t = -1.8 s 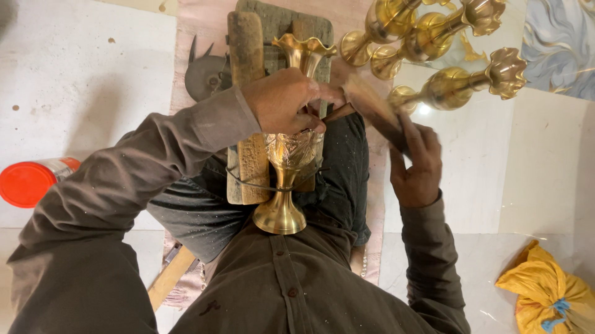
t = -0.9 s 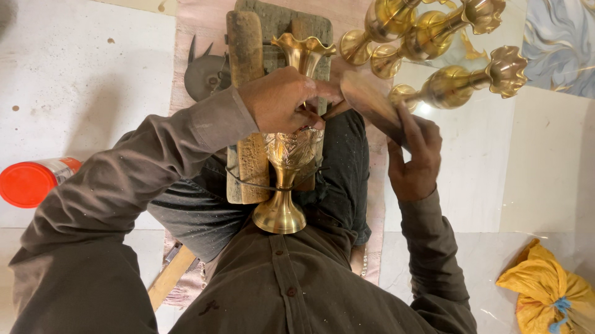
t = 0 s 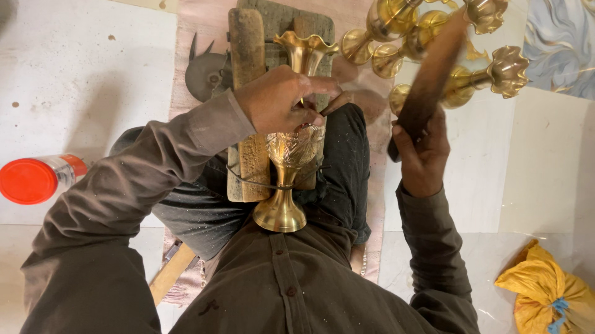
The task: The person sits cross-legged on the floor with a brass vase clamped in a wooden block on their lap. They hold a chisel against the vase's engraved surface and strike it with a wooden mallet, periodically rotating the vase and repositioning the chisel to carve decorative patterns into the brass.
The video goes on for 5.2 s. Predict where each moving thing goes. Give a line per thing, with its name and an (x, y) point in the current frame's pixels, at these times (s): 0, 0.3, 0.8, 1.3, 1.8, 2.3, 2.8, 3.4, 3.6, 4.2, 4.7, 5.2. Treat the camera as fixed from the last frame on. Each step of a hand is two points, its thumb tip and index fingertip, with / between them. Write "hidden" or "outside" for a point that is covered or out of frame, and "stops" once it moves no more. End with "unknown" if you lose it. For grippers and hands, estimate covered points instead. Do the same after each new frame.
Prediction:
flat wooden mallet: (429, 85) (373, 96) (374, 95) (392, 85) (370, 87) (394, 73) (363, 77) (371, 68) (362, 71) (387, 51) (398, 40) (396, 53)
small chisel: (330, 108) (329, 106) (327, 101) (328, 100) (325, 99) (325, 94) (322, 93) (322, 91) (321, 91) stops
left hand: (322, 125)/(338, 91) (320, 123)/(334, 91) (320, 121)/(334, 85) (319, 119)/(333, 90) (320, 117)/(332, 88) (319, 115)/(328, 83) (318, 116)/(325, 85) (318, 112)/(326, 76) (317, 113)/(324, 81) (316, 114)/(324, 81) (318, 110)/(323, 75) (316, 110)/(318, 78)
right hand: (394, 130)/(415, 96) (393, 127)/(407, 91) (393, 128)/(403, 92) (392, 119)/(401, 77) (396, 118)/(407, 80) (391, 109)/(398, 68) (391, 104)/(399, 62) (391, 102)/(401, 52) (392, 102)/(393, 55) (393, 102)/(390, 55) (390, 95)/(396, 46) (399, 91)/(394, 52)

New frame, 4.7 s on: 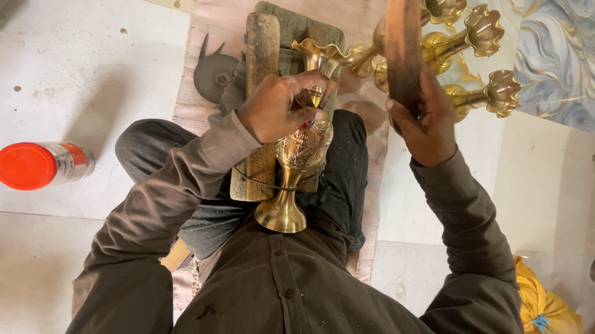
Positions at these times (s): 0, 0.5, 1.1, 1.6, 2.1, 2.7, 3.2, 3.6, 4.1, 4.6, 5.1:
flat wooden mallet: (404, 56) (401, 68) (387, 68) (391, 54) (400, 47) (407, 46) (372, 62) (373, 70) (375, 69) (368, 60) (381, 48)
small chisel: (326, 96) (324, 96) (324, 94) (323, 93) (321, 94) (318, 93) (319, 90) (318, 92) (317, 92) stops
left hand: (323, 116)/(331, 84) (322, 116)/(326, 85) (322, 112)/(325, 83) (320, 113)/(325, 81) (320, 112)/(322, 87) (317, 110)/(322, 82) (316, 109)/(319, 80) (317, 112)/(318, 86) (315, 112)/(318, 86) (314, 109)/(316, 78) (315, 112)/(311, 87)
right hand: (393, 107)/(402, 62) (401, 104)/(399, 67) (398, 102)/(410, 60) (388, 94)/(402, 47) (399, 94)/(407, 47) (398, 91)/(416, 42) (402, 88)/(393, 40) (409, 87)/(402, 41) (418, 89)/(406, 45) (409, 81)/(395, 36) (405, 76)/(399, 34)

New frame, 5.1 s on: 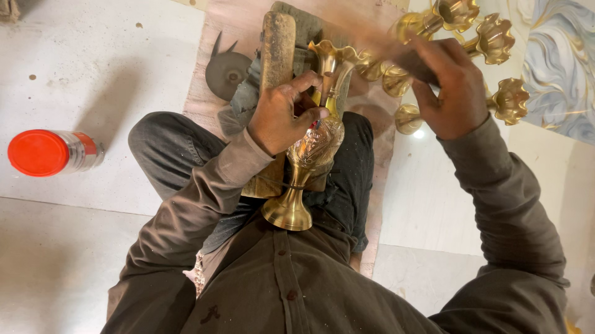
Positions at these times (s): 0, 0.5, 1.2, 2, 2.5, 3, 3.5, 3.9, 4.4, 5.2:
flat wooden mallet: (395, 51) (400, 49) (399, 45) (418, 36) (375, 56) (373, 56) (375, 56) (407, 32) (366, 52) (379, 30)
left hand: (325, 113)/(323, 87) (323, 111)/(323, 80) (323, 109)/(320, 80) (323, 108)/(318, 85) (322, 108)/(315, 86) (322, 109)/(315, 89) (322, 108)/(315, 87) (319, 107)/(315, 79) (318, 108)/(313, 83) (320, 108)/(310, 89)
right hand: (417, 79)/(414, 38) (417, 83)/(420, 39) (408, 75)/(402, 33) (418, 65)/(424, 12) (413, 69)/(391, 34) (411, 63)/(392, 32) (422, 70)/(395, 30) (406, 65)/(416, 15) (404, 63)/(376, 28) (418, 60)/(381, 33)

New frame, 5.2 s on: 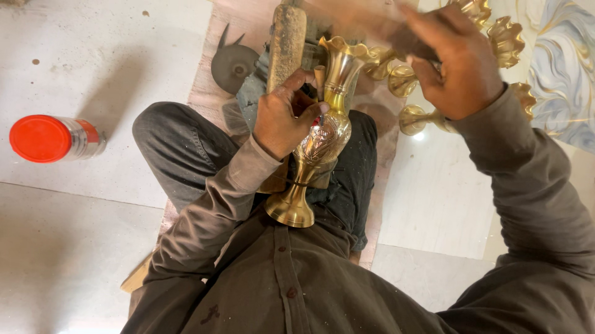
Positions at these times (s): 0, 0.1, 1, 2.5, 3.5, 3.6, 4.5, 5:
flat wooden mallet: (390, 28) (376, 52) (371, 48) (362, 43) (363, 158) (377, 157) (452, 163) (467, 161)
small chisel: (320, 85) (320, 88) (316, 86) (312, 90) (351, 128) stops
left hand: (327, 105)/(317, 85) (326, 105)/(317, 88) (323, 103)/(313, 84) (318, 106)/(306, 87) (340, 139)/(362, 125) (338, 140)/(363, 128) (336, 140)/(363, 130) (333, 136)/(363, 126)
right hand: (428, 60)/(392, 31) (428, 62)/(392, 30) (417, 51)/(383, 22) (415, 50)/(374, 29) (362, 186)/(378, 158) (369, 183)/(388, 158) (415, 182)/(450, 160) (420, 181)/(456, 160)

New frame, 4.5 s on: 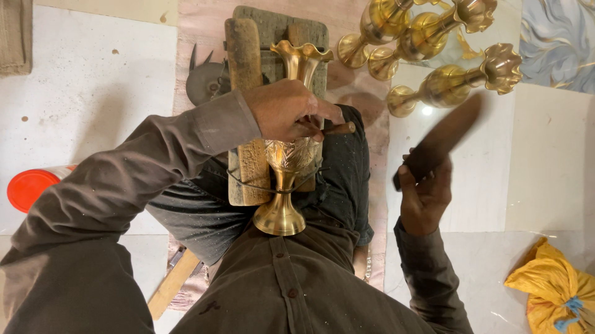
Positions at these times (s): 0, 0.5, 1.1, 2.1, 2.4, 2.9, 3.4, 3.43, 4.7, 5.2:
flat wooden mallet: (441, 141) (456, 136) (381, 141) (381, 88) (408, 73) (429, 64) (403, 70) (412, 56) (412, 56) (364, 136)
small chisel: (335, 130) (333, 126) (321, 94) (318, 102) (316, 103) (314, 99) (311, 98) (311, 97) (305, 94) (149, 93)
left hand: (318, 139)/(343, 124) (314, 136)/(342, 120) (311, 111)/(325, 93) (310, 122)/(323, 93) (308, 122)/(323, 93) (306, 119)/(318, 84) (306, 116)/(317, 86) (306, 116)/(317, 86) (299, 112)/(308, 83) (165, 97)/(147, 81)
right hand: (406, 167)/(438, 139) (411, 165)/(444, 137) (385, 173)/(397, 140) (412, 119)/(405, 79) (411, 113)/(424, 65) (416, 108)/(435, 66) (404, 109)/(419, 69) (407, 109)/(416, 69) (405, 89)/(414, 61) (379, 156)/(381, 132)

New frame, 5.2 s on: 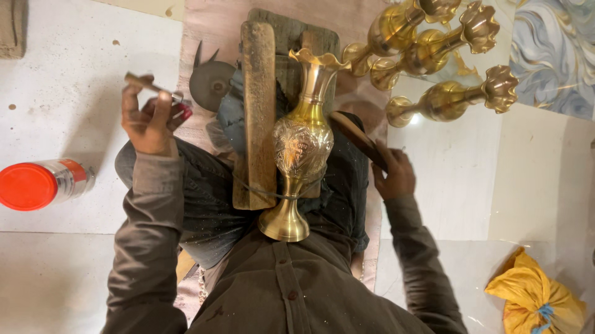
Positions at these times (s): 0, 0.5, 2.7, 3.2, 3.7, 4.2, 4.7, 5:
engraved brass vase: (303, 146) (303, 146) (292, 98) (327, 76) (358, 97) (348, 85) (302, 134) (300, 129)
flat wooden mallet: (363, 144) (352, 112) hidden hidden hidden hidden hidden hidden
small chisel: (151, 88) (156, 92) (262, 155) (265, 124) (266, 144) (268, 163) (263, 197) (260, 198)
left hand: (167, 93)/(149, 75) (172, 97)/(155, 84) (287, 195)/(266, 163) (285, 156)/(266, 134) (275, 156)/(264, 142) (295, 178)/(275, 164) (276, 203)/(275, 188) (274, 205)/(273, 188)
right hand: (375, 164)/(379, 141) (349, 136)/(362, 116) unknown

